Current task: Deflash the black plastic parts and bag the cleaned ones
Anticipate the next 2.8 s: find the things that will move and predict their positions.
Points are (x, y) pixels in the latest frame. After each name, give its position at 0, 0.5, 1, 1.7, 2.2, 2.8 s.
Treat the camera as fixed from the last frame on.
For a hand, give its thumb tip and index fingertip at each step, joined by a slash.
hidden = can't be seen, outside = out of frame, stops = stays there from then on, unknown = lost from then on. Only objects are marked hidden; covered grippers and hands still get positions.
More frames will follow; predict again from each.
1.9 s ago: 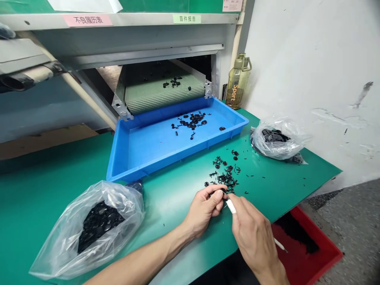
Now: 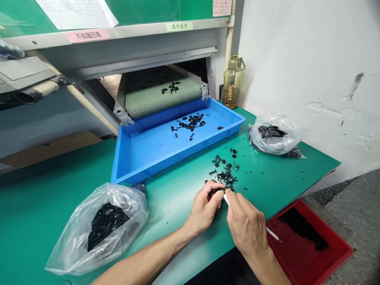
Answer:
white-handled trimming knife: (249, 217) (258, 210) (254, 190) (236, 178) (249, 199) (244, 215)
small black plastic part: (216, 191) (221, 197) (218, 188) hidden hidden hidden
left hand: (224, 190)/(226, 188) (229, 197)/(231, 196) (224, 187)/(226, 186) (216, 179)/(221, 191) (220, 185)/(223, 182) (220, 186)/(223, 182)
right hand: (232, 198)/(225, 192) (243, 201)/(233, 205) (250, 182)/(240, 184) (230, 179)/(222, 181) (243, 194)/(229, 183) (234, 202)/(226, 192)

